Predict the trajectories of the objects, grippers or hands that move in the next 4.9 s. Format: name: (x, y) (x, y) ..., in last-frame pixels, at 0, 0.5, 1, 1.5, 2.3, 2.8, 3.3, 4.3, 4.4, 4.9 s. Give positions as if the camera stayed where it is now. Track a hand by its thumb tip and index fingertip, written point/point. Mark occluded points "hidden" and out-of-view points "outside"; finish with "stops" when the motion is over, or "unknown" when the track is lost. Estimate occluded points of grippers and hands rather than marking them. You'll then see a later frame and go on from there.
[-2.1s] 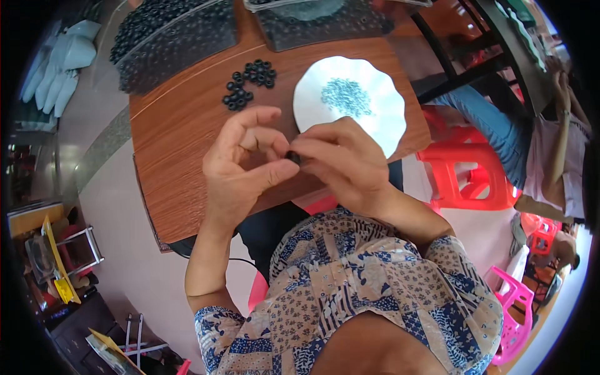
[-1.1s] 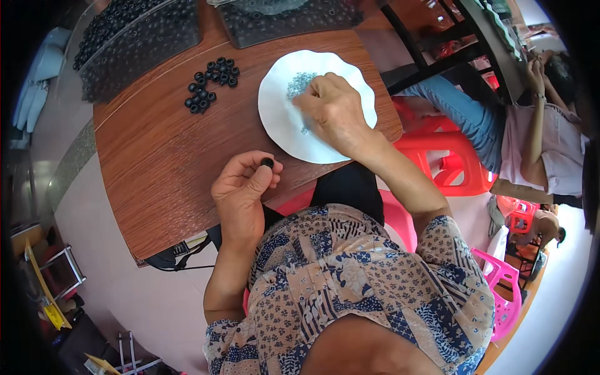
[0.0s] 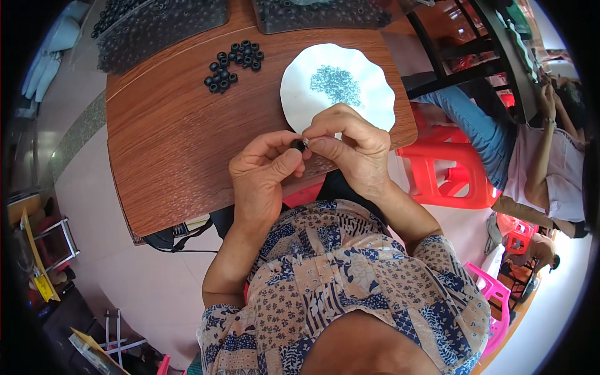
black plastic bead: (297, 145) (300, 147) (292, 129) (284, 111) (278, 128) (278, 129) (280, 128) (290, 114) (295, 117) (305, 131)
small black plastic cap: hidden hidden hidden hidden hidden hidden hidden (347, 84) (342, 94) (332, 121)
tiny clear ring: (306, 142) (298, 131) (291, 120) (284, 111) (279, 129) (279, 131) (281, 129) (291, 114) (296, 117) (306, 131)
left hand: (296, 151)/(297, 137) (299, 153)/(299, 137) (285, 138)/(294, 131) (276, 109)/(286, 106) (269, 125)/(285, 128) (270, 126)/(285, 129) (272, 124)/(285, 126) (281, 115)/(293, 108) (286, 120)/(299, 112) (295, 132)/(307, 126)
right hand: (311, 147)/(309, 135) (308, 152)/(306, 140) (311, 158)/(303, 130) outside outside outside outside (357, 86)/(340, 76) (354, 92)/(337, 84) (343, 122)/(328, 111)

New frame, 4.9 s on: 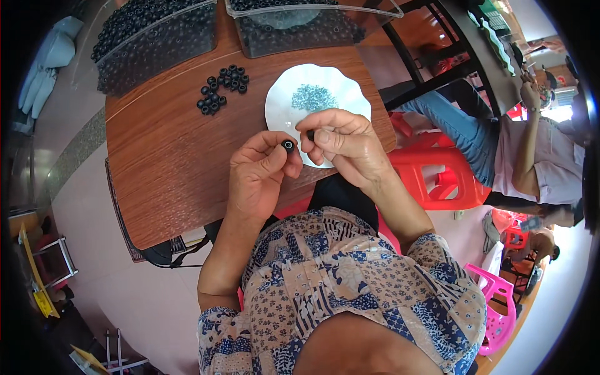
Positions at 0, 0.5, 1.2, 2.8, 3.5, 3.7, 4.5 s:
small black plastic cap: (310, 135) (310, 145) (304, 150) hidden hidden hidden hidden
left hand: (279, 147)/(290, 141) (289, 154)/(297, 147) (294, 153)/(296, 142) (285, 146)/(291, 143) (168, 13)/(161, 5) outside (199, 109)/(202, 98)
right hand: (320, 135)/(306, 127) (315, 150)/(310, 137) (309, 152)/(303, 143) (291, 153)/(292, 141) (309, 168)/(302, 145) (305, 167)/(297, 150) (292, 174)/(285, 159)

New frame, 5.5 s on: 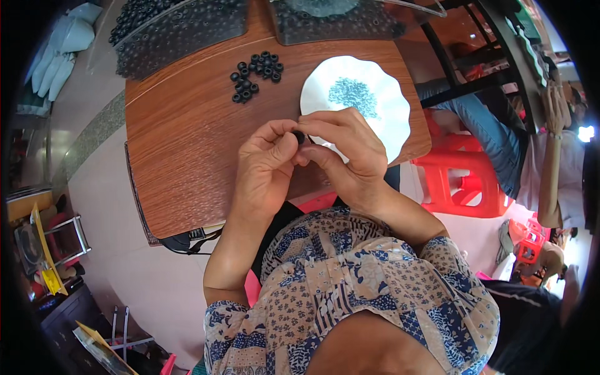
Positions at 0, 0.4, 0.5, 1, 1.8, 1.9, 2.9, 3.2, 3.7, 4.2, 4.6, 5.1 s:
black plastic bead: (298, 137) (312, 142) (313, 146) (305, 149) (293, 153) (293, 153) (305, 155) (303, 157) (303, 140) (288, 118) stops
tiny clear ring: hidden hidden hidden hidden hidden hidden hidden hidden (307, 137) (290, 111) stops
left hand: (286, 133)/(295, 125) (302, 141)/(309, 130) (304, 145)/(311, 134) (303, 157)/(312, 151) (286, 154)/(295, 146) (289, 154)/(297, 145) (300, 159)/(303, 145) (302, 161)/(305, 148) (297, 139)/(309, 131) (282, 112)/(295, 106) (280, 109)/(294, 109) (282, 106)/(294, 104)
right hand: (312, 146)/(309, 125) (319, 152)/(320, 131) (322, 155)/(322, 135) (327, 181)/(318, 156) (361, 133)/(356, 125) (363, 132)/(358, 127) (314, 160)/(315, 152) (310, 158)/(316, 156) (317, 133)/(326, 133) outside outside outside

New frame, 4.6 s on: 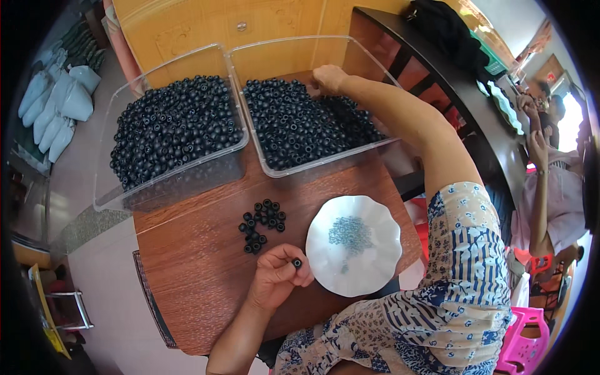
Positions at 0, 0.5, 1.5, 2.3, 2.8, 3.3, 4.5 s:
black plastic bead: (296, 263) (296, 260) (297, 264) (326, 290) (328, 290) (329, 290) hidden
small black plastic cap: hidden hidden (348, 271) (333, 292) (335, 293) (335, 293) hidden
left hand: (289, 265)/(300, 259) (290, 261)/(299, 255) (293, 268)/(299, 258) (321, 294)/(327, 284) (326, 294)/(328, 284) (329, 294)/(328, 284) (320, 294)/(323, 288)
right hand: (320, 87)/(316, 87) (315, 83)/(317, 82) (355, 271)/(347, 262) (339, 295)/(337, 289) (339, 294)/(337, 291) (341, 294)/(340, 292) (326, 292)/(329, 292)

